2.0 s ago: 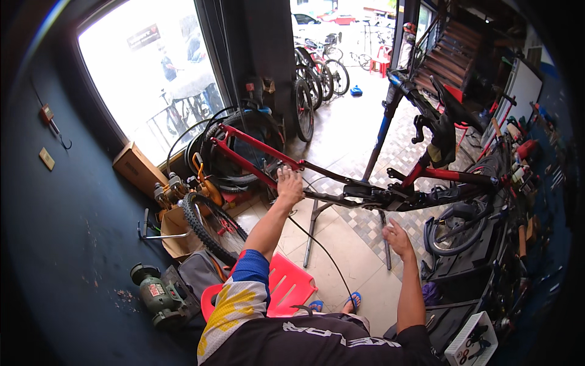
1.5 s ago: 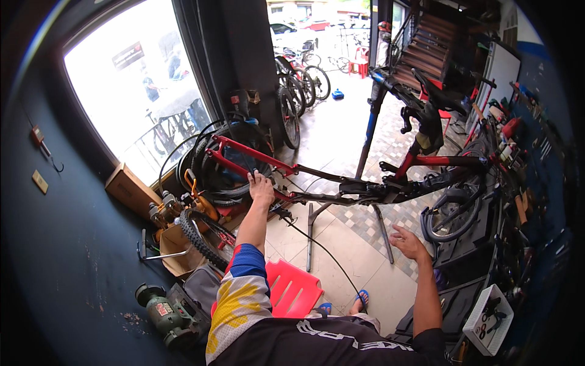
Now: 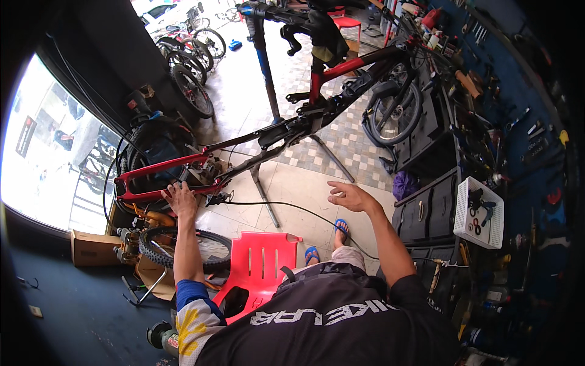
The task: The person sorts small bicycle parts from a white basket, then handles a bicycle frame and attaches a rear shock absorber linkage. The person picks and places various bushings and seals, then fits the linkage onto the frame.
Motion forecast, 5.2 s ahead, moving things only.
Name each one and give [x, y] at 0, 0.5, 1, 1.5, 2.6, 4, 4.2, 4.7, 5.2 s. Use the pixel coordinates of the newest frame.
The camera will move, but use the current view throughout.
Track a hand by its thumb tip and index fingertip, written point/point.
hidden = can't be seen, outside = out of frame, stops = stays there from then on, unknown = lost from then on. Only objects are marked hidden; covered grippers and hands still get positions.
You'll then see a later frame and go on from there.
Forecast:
left hand: [192, 194]/[183, 184] [292, 207]/[292, 210] [328, 221]/[329, 225] [373, 219]/[374, 217] [449, 221]/[449, 218] [464, 211]/[465, 207] [460, 207]/[460, 202] [472, 229]/[472, 226] [474, 228]/[480, 206]
right hand: [330, 199]/[330, 183] [346, 215]/[348, 199] [355, 220]/[359, 203] [397, 220]/[404, 204] [456, 217]/[457, 210] [473, 223]/[473, 219] [483, 224]/[483, 222] [491, 230]/[493, 225] [492, 230]/[493, 228]

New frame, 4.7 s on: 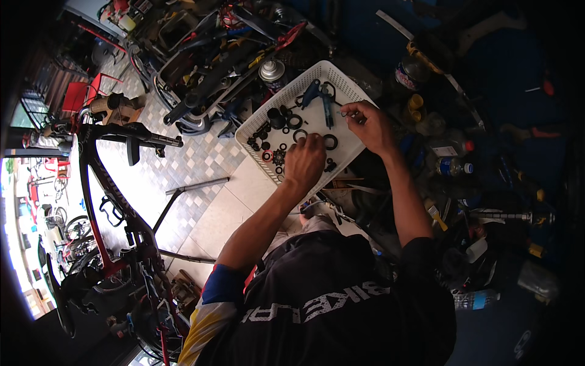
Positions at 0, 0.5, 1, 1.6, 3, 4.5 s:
left hand: [321, 151]/[317, 147] [326, 136]/[304, 105] [343, 146]/[341, 129] [312, 197]/[308, 184] [280, 222]/[279, 213] [269, 185]/[272, 176]
right hand: [348, 118]/[344, 109] [348, 121]/[346, 114] [349, 123]/[346, 113] [310, 137]/[314, 128] [296, 131]/[300, 127] [288, 172]/[283, 157]

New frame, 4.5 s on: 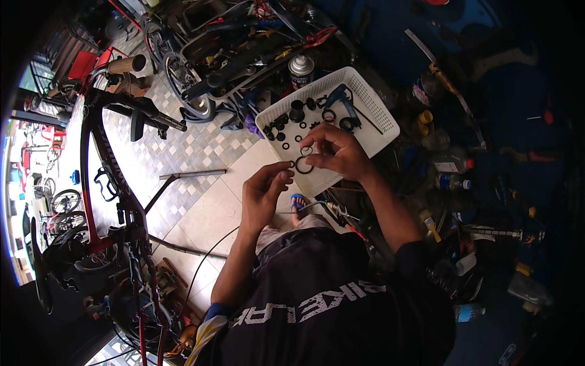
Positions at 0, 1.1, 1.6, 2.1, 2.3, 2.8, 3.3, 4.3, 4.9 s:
black cylindrical bushing: [297, 110] [297, 110] [297, 110] [297, 110] [297, 110] [297, 110] [297, 110] [298, 109] [370, 129]
small black washer: [291, 165] [288, 154] [294, 155] [296, 165] [301, 176] [302, 179] [272, 182] hidden hidden
thin metal ring: [306, 151] [313, 143] [299, 149] [301, 165] [304, 174] [306, 178] [312, 146] hidden hidden
left hand: [286, 174]/[288, 166] [285, 152]/[287, 154] [291, 156]/[291, 157] [295, 170]/[293, 168] [300, 182]/[298, 179] [301, 185]/[298, 182] [272, 187]/[271, 183] [258, 171]/[258, 170] [266, 162]/[266, 159]
right hand: [307, 163]/[304, 148] [316, 143]/[314, 128] [304, 152]/[301, 139] [303, 164]/[301, 156] [305, 173]/[306, 168] [310, 182]/[310, 174] [317, 149]/[321, 145] [293, 117]/[302, 101] [373, 133]/[375, 120]

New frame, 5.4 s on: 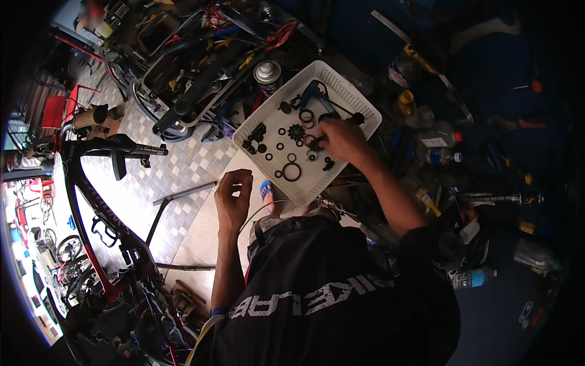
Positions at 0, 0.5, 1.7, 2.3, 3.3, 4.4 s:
black toothed pulley wheel: [315, 144] hidden [349, 125] stops
left hand: [248, 177]/[248, 174] [247, 181]/[246, 177] [245, 188]/[244, 184] [261, 180]/[259, 175] [238, 194]/[238, 190] [241, 197]/[240, 192]
right hand: [323, 144]/[324, 134] [316, 134]/[315, 124] [287, 131]/[284, 124] [284, 152]/[284, 144] [290, 123]/[288, 118] [277, 125]/[270, 119]

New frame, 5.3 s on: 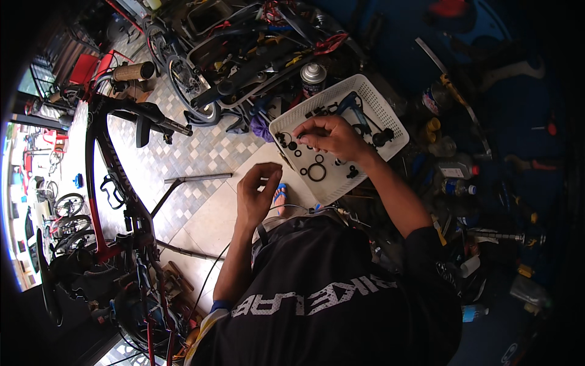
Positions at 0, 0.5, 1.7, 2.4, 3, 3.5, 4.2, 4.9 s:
small black washer: hidden [312, 136] hidden [296, 155] [308, 165] hidden hidden hidden
small black ring seal: [310, 146] [310, 146] [310, 146] [310, 153] [311, 163] [330, 125] hidden hidden
thin silver washer: hidden hidden [320, 158] [320, 158] [320, 158] [320, 158] [321, 159] [332, 146]
left hand: [278, 173]/[277, 169] [308, 142]/[305, 139] [265, 144]/[264, 143] [294, 161]/[292, 150] [308, 171]/[307, 157] [264, 158]/[267, 152] [265, 167]/[268, 164] unknown
right hand: [302, 140]/[295, 135] [317, 140]/[309, 131] [316, 147]/[311, 141] [313, 161]/[318, 151] [315, 168]/[318, 161] [331, 130]/[336, 125] [321, 157]/[322, 153] [332, 145]/[326, 143]

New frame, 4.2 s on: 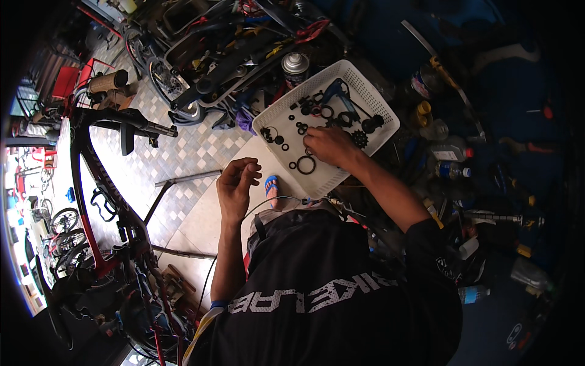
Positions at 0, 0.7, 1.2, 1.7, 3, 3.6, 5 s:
thin silver washer: [309, 150] [319, 138] [316, 125] [305, 133] [274, 145] [272, 147] hidden
right hand: [310, 149]/[310, 144] [320, 137]/[313, 135] [321, 126]/[320, 117] [312, 134]/[307, 120] [281, 140]/[286, 140] [279, 140]/[284, 141] [173, 184]/[167, 180]

